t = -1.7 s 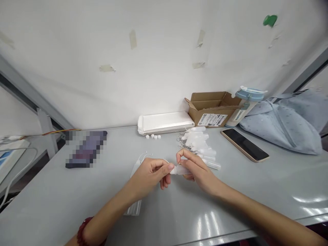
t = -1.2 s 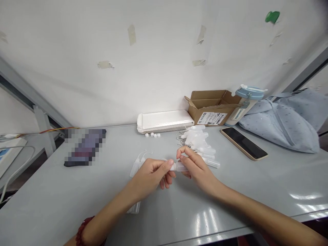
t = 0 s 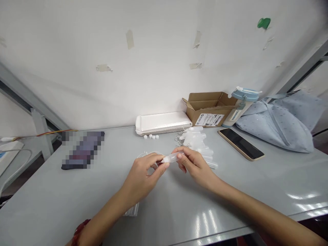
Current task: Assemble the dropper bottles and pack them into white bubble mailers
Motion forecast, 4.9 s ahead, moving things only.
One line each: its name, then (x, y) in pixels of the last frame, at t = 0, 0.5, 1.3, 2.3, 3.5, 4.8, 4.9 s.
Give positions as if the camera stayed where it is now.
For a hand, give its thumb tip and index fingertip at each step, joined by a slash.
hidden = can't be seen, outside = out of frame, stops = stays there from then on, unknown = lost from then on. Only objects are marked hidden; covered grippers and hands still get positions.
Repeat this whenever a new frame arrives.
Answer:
translucent dropper bottle: (172, 158) (174, 160) (174, 160) (194, 130) (192, 131) hidden hidden
translucent dropper bottle: hidden hidden hidden (140, 169) (140, 169) (170, 152) (169, 158)
small white bottle cap: (164, 160) (165, 161) (165, 162) (187, 130) hidden hidden hidden
small white bottle cap: (145, 137) (145, 137) (145, 137) (148, 136) (139, 144) (151, 150) (153, 151)
left hand: (167, 162)/(168, 169) (164, 162)/(162, 175) (166, 162)/(163, 178) (148, 138)/(146, 137) (142, 144)/(140, 148) (154, 150)/(155, 154) (156, 149)/(158, 153)
right hand: (177, 154)/(172, 158) (175, 157)/(172, 163) (176, 161)/(170, 159) (198, 132)/(194, 128) (194, 134)/(191, 132) (168, 163)/(166, 164) (167, 165)/(167, 165)

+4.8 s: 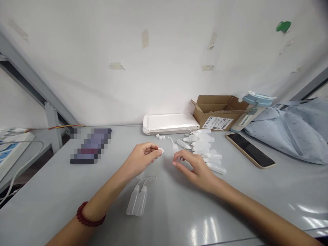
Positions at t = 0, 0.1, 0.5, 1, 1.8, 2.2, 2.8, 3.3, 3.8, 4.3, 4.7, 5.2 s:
translucent dropper bottle: (177, 153) (176, 159) (172, 163) (178, 159) (178, 159) (179, 160) (178, 154) (178, 157) (177, 158) (179, 160) (176, 159) (193, 140)
small white bottle cap: (161, 150) (164, 151) (168, 154) (169, 155) (172, 156) (172, 157) (171, 155) (172, 158) (170, 159) (174, 162) (171, 160) (187, 139)
left hand: (163, 150)/(162, 154) (165, 149)/(166, 154) (169, 152)/(168, 160) (170, 156)/(171, 157) (173, 154)/(170, 160) (173, 157)/(174, 161) (172, 157)/(173, 156) (172, 154)/(172, 170) (174, 161)/(174, 166) (173, 165)/(173, 169) (172, 163)/(173, 162) (161, 151)/(162, 145)
right hand: (176, 164)/(174, 165) (175, 166)/(175, 167) (178, 167)/(179, 168) (183, 152)/(183, 157) (182, 152)/(182, 158) (183, 152)/(182, 158) (183, 155)/(178, 155) (185, 157)/(178, 154) (184, 157)/(179, 157) (183, 154)/(187, 166) (180, 154)/(181, 163) (191, 143)/(189, 142)

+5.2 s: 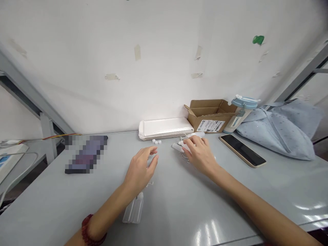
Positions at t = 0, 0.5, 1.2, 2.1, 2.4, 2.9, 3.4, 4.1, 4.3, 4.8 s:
translucent dropper bottle: (136, 210) (136, 210) (136, 210) (147, 203) (153, 196) (160, 172) (162, 176) (169, 167) (168, 165) (171, 164)
small white bottle cap: (160, 141) (160, 141) (160, 141) (160, 141) (149, 162) (152, 158) (157, 163) (163, 167) stops
left hand: (156, 156)/(157, 150) (151, 154)/(153, 151) (158, 145)/(160, 145) (148, 152)/(148, 156) (149, 162)/(151, 162) (153, 159)/(154, 158) (158, 162)/(160, 160) (164, 164)/(165, 168) (164, 162)/(164, 174) (167, 170)/(168, 170)
right hand: (186, 146)/(184, 145) (183, 150)/(182, 151) (147, 217)/(144, 203) (147, 223)/(147, 213) (149, 212)/(152, 206) (162, 183)/(158, 180) (170, 184)/(166, 185) (172, 158)/(173, 164) stops

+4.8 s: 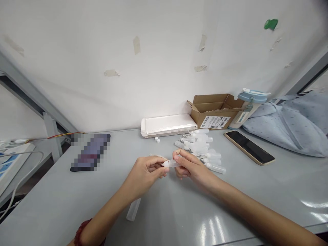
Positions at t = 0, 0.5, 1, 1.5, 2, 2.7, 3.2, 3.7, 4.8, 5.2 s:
small white bottle cap: (158, 140) (158, 140) (158, 140) (158, 140) (158, 140) (158, 140) (158, 140) (158, 140) (162, 144) (161, 146)
left hand: (170, 168)/(171, 168) (170, 167)/(170, 177) (170, 163)/(168, 181) (171, 164)/(169, 176) (170, 164)/(170, 179) (170, 162)/(169, 180) (171, 162)/(166, 182) (168, 166)/(168, 169) (161, 146)/(161, 145) (162, 147)/(162, 149)
right hand: (176, 155)/(177, 162) (176, 153)/(178, 162) (178, 152)/(177, 160) (176, 155)/(172, 163) (177, 160)/(172, 164) (175, 157)/(175, 165) (175, 161)/(173, 167) (175, 158)/(178, 169) (164, 194)/(155, 184) outside/(135, 211)

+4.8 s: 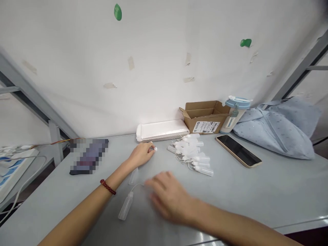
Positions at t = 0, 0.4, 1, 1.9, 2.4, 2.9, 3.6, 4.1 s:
translucent dropper bottle: (126, 206) (124, 208) (141, 197) (162, 165) (159, 169) (161, 166) stops
small white bottle cap: (155, 148) (153, 150) (145, 151) (152, 160) (153, 163) (154, 163) stops
left hand: (154, 150)/(155, 149) (155, 151)/(155, 153) (147, 152)/(147, 153) (156, 160)/(157, 158) (155, 160)/(155, 166) (156, 161)/(155, 167) (157, 161)/(149, 175) (158, 160)/(156, 171)
right hand: (153, 194)/(145, 186) outside/(126, 211) (141, 218)/(141, 212) (165, 170)/(161, 171) (163, 170)/(161, 177) (165, 168)/(164, 177) (171, 175)/(160, 179) (165, 167)/(160, 174)

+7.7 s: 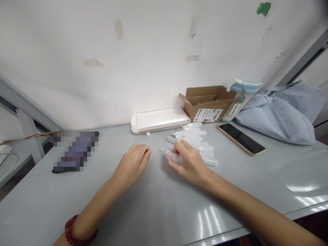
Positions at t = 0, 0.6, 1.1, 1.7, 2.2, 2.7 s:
translucent dropper bottle: (174, 157) (174, 150) (174, 154) (170, 157) hidden hidden
translucent dropper bottle: hidden (131, 172) (131, 172) (133, 169) (156, 157) (166, 153)
small white bottle cap: (168, 153) (167, 145) (167, 152) (163, 154) hidden hidden
small white bottle cap: (148, 134) (148, 134) (139, 140) (128, 149) (127, 148) (148, 154)
left hand: (151, 152)/(151, 157) (141, 140)/(145, 139) (147, 143)/(154, 142) (133, 145)/(137, 144) (138, 144)/(140, 144) (152, 151)/(153, 148)
right hand: (170, 158)/(175, 159) (175, 150)/(175, 152) (176, 154)/(171, 154) (127, 183)/(123, 174) (156, 169)/(153, 167) (164, 156)/(165, 157)

